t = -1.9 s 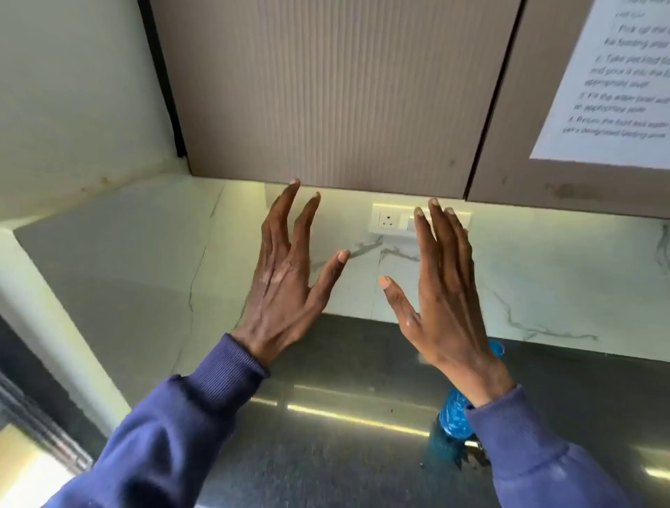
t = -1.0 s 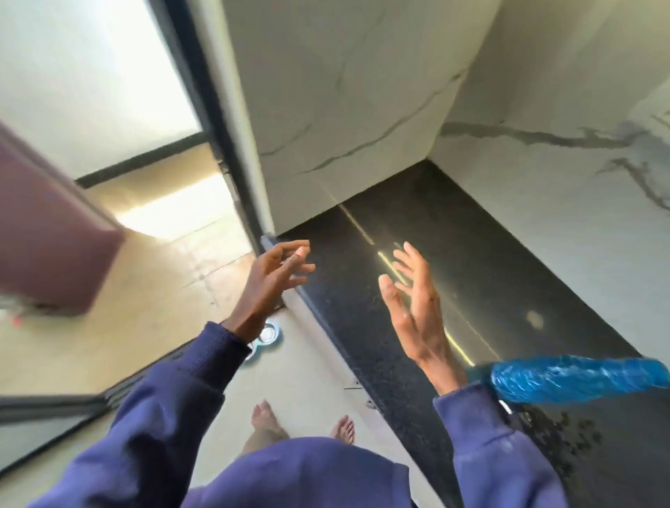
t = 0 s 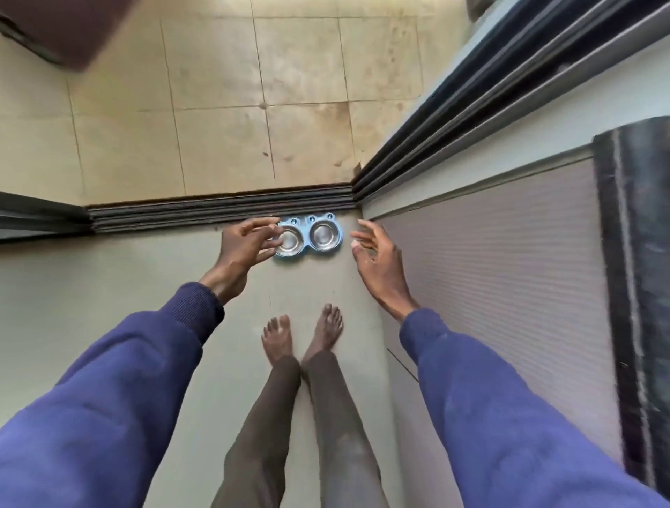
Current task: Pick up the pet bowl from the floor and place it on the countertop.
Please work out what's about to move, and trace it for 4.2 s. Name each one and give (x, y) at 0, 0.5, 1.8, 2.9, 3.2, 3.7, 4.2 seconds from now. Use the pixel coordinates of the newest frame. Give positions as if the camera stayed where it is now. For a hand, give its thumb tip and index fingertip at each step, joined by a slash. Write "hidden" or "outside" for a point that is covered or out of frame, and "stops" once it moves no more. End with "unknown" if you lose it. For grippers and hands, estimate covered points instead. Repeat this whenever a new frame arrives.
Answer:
small steel pet bowl: (290, 240) (290, 240) (291, 245) outside outside outside outside
small steel pet bowl: (323, 235) (323, 235) (340, 247) hidden outside outside outside
left hand: (278, 230)/(280, 224) (280, 242)/(274, 238) (282, 249)/(275, 247) unknown
right hand: (355, 245)/(358, 223) (336, 243)/(340, 237) (349, 254)/(349, 262) unknown

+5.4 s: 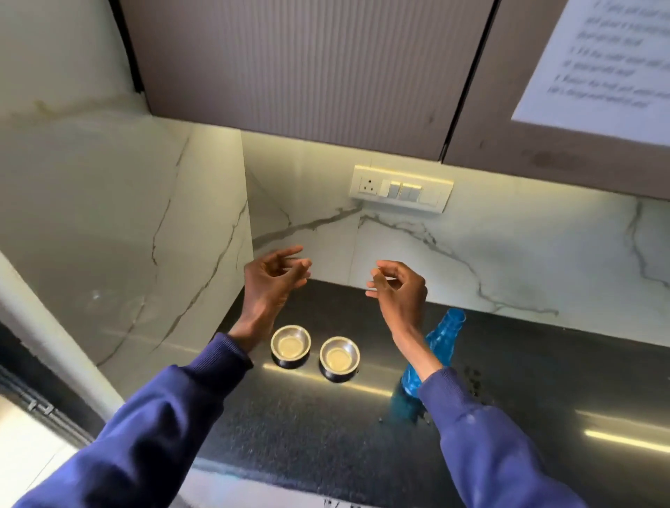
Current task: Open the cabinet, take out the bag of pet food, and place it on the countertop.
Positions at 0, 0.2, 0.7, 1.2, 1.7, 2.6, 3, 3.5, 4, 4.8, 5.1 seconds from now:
brown cabinet door with instruction sheet: (571, 89) (571, 89) (571, 89) outside outside outside outside outside outside hidden hidden
red and black pet food bag: hidden hidden hidden hidden (557, 19) (557, 19) (557, 19) (588, 26) (647, 2) (350, 311) (320, 368)
left hand: (309, 264)/(300, 249) (330, 191)/(325, 170) (397, 125)/(382, 86) (387, 119)/(372, 74) (378, 129)/(377, 92) (444, 115)/(447, 78) (448, 108)/(445, 92) (452, 109)/(448, 94) (471, 118)/(462, 83) (324, 336)/(321, 280) (300, 392)/(300, 339)
right hand: (378, 272)/(379, 267) (428, 206)/(429, 194) (441, 178)/(460, 96) (477, 135)/(465, 108) (459, 166)/(487, 167) outside outside outside/(603, 20) outside (383, 282)/(383, 269) (344, 354)/(346, 343)

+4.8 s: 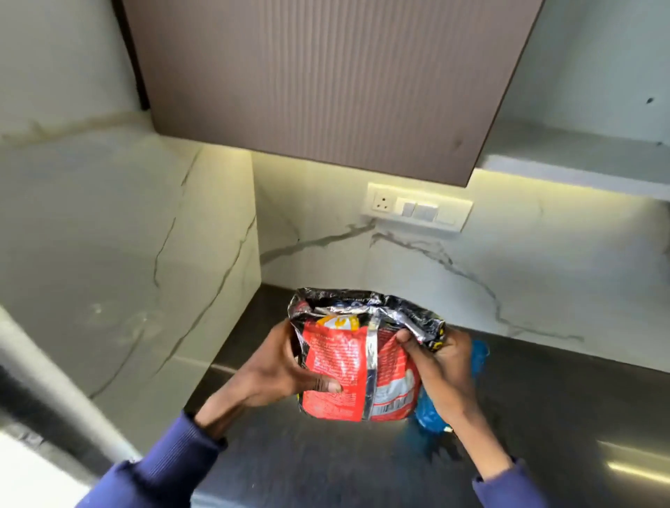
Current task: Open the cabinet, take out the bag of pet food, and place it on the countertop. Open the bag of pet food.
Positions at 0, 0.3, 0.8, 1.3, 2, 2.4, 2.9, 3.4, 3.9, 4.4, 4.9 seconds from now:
red and black pet food bag: (361, 358) (325, 412) (329, 430) (326, 428) (325, 430) (324, 426) (322, 414) (328, 414) (327, 415) (327, 417) (333, 430)
left hand: (331, 385)/(329, 320) (303, 441)/(304, 379) (299, 440)/(303, 391) (309, 396)/(315, 385) (312, 374)/(310, 379) (320, 372)/(323, 368) (311, 377)/(307, 357) (308, 376)/(310, 358) (310, 376)/(309, 358) (314, 355)/(315, 364) (321, 373)/(317, 377)
right hand: (399, 329)/(398, 313) (353, 399)/(354, 385) (356, 419)/(365, 383) (330, 440)/(330, 404) (335, 484)/(330, 447) (366, 426)/(339, 377) (382, 424)/(360, 417) (354, 394)/(379, 396) (360, 434)/(374, 420) (377, 420)/(370, 410) (376, 414)/(368, 413)

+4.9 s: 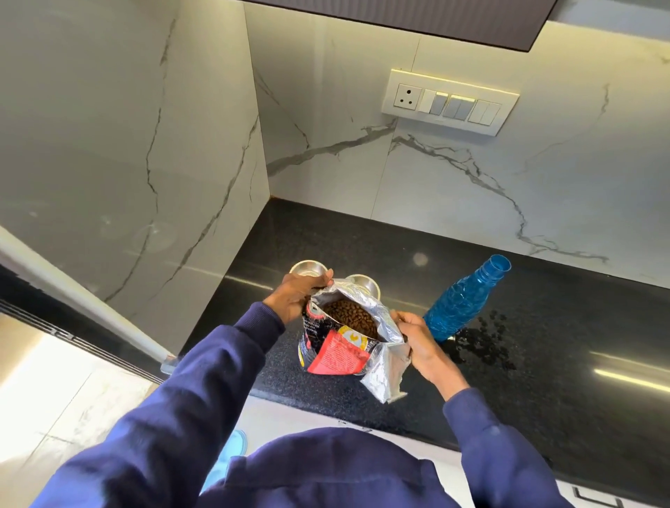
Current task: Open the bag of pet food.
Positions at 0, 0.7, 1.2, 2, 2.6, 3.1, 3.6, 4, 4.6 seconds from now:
red and black pet food bag: (345, 331) (347, 335) (344, 339) (338, 340) (335, 342) (339, 344) (345, 341) (341, 338) (339, 334)
left hand: (335, 280)/(330, 284) (327, 288)/(329, 290) (327, 317)/(335, 303) (306, 332)/(309, 339) (314, 333)/(311, 323) (315, 312)/(316, 315) (317, 309)/(322, 302) (323, 321)/(335, 308) (321, 323)/(338, 284)
right hand: (388, 318)/(380, 318) (393, 304)/(377, 319) (365, 352)/(367, 321) (368, 346)/(355, 350) (372, 341)/(386, 320) (379, 321)/(371, 334) (380, 305)/(372, 330) (360, 323)/(370, 292) (366, 310)/(351, 294)

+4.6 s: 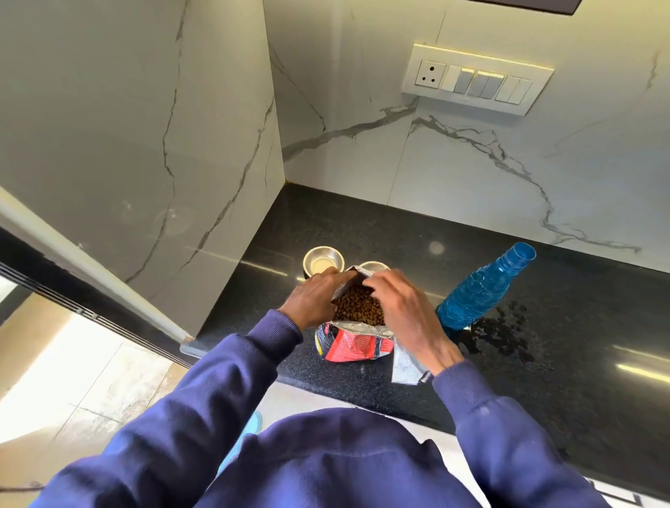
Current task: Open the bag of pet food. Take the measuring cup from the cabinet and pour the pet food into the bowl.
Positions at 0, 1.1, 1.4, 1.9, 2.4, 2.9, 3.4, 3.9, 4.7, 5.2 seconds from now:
red and black pet food bag: (355, 319) (363, 321) (368, 317) (403, 275) stops
red plastic measuring cup: hidden hidden hidden outside outside outside outside outside (451, 210) (374, 290)
left hand: (336, 308)/(354, 270) (336, 315)/(347, 267) (340, 313)/(354, 264) (345, 252)/(351, 227) outside outside outside outside (390, 139)/(390, 123) (348, 285)/(349, 265)
right hand: (382, 296)/(368, 280) (410, 318)/(413, 286) (413, 317)/(412, 293) (422, 273)/(423, 256) outside outside outside outside (488, 194)/(477, 200) (384, 287)/(386, 265)

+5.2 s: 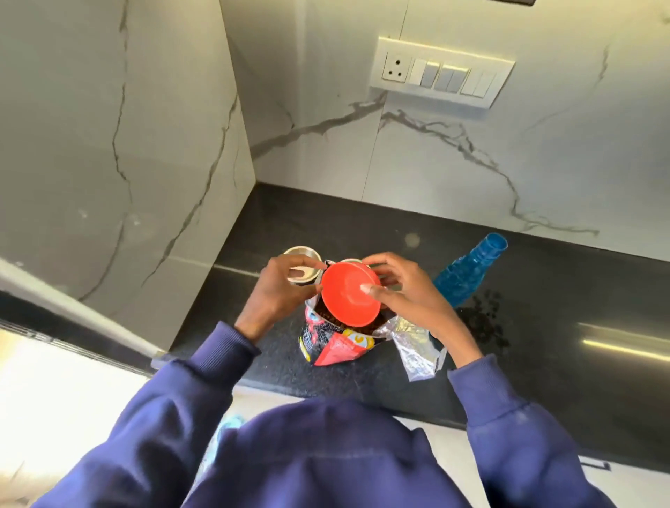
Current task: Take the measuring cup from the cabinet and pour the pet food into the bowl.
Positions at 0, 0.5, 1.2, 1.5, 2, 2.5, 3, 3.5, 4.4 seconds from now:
small steel pet bowl: (303, 263) (303, 263) (303, 263) (303, 263) (303, 263) (303, 263) (299, 267) (307, 246) (316, 227)
red and black pet food bag: (339, 333) (335, 335) (339, 334) (338, 332) (339, 330) (345, 319) stops
red plastic measuring cup: (351, 292) (347, 297) (345, 305) (350, 302) (368, 290) (368, 254) (366, 240) (365, 233) (344, 201)
left hand: (324, 289)/(324, 269) (318, 312)/(321, 279) (319, 307)/(320, 279) (320, 299)/(322, 279) (313, 305)/(320, 284) (281, 281)/(283, 276) (289, 279)/(287, 274) (291, 255)/(289, 252) (298, 233)/(296, 231)
right hand: (361, 289)/(362, 266) (353, 321)/(344, 282) (364, 294)/(365, 309) (371, 291)/(373, 307) (389, 286)/(380, 285) (390, 250)/(385, 247) (388, 235)/(385, 233) (384, 226)/(385, 222) (354, 188)/(365, 173)

